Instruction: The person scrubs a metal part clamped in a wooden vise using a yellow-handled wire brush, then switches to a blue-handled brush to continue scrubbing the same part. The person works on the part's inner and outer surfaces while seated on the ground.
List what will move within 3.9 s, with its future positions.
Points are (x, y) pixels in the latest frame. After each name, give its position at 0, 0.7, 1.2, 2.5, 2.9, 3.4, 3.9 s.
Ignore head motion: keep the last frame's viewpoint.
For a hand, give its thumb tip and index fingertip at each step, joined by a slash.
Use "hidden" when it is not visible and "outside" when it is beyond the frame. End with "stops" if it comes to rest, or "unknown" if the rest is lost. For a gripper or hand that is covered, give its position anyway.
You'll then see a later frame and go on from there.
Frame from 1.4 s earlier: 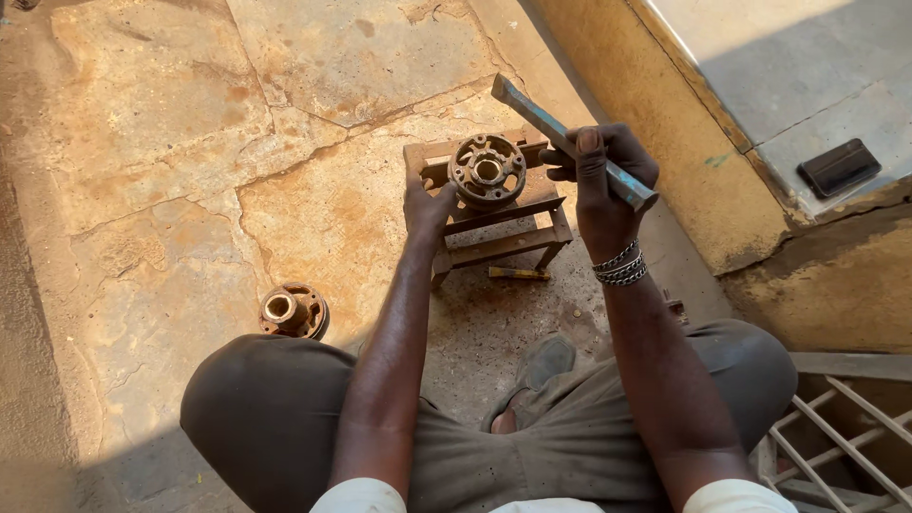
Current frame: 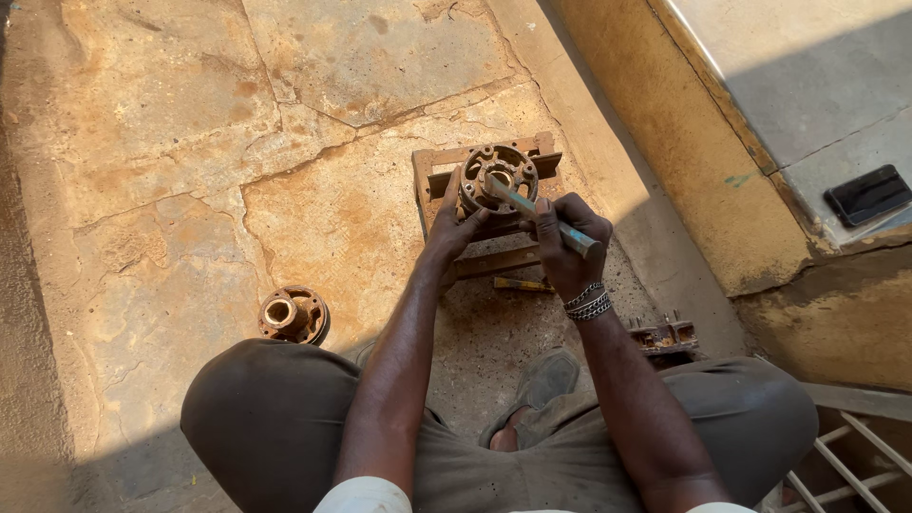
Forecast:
blue metal chisel-like tool: (540, 215) (545, 216) (510, 208) (555, 196) (532, 217) (564, 202) (548, 205)
right hand: (531, 200)/(532, 216) (537, 205)/(537, 216) (516, 208)/(519, 216) (581, 191)/(563, 189) (553, 209)/(532, 215) (587, 217)/(570, 213) (559, 207)/(543, 208)

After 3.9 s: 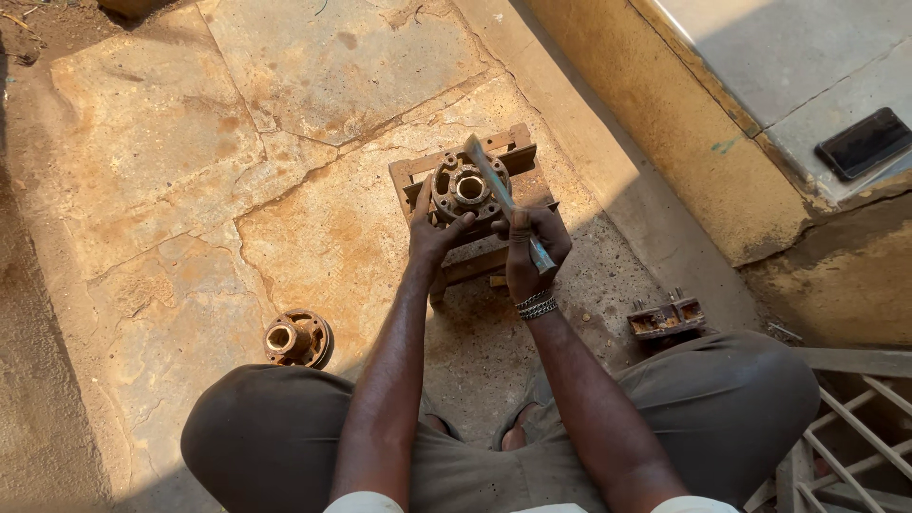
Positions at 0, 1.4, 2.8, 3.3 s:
right hand: (519, 206)/(508, 208) (546, 207)/(532, 210) (542, 208)/(525, 210) (523, 206)/(515, 215)

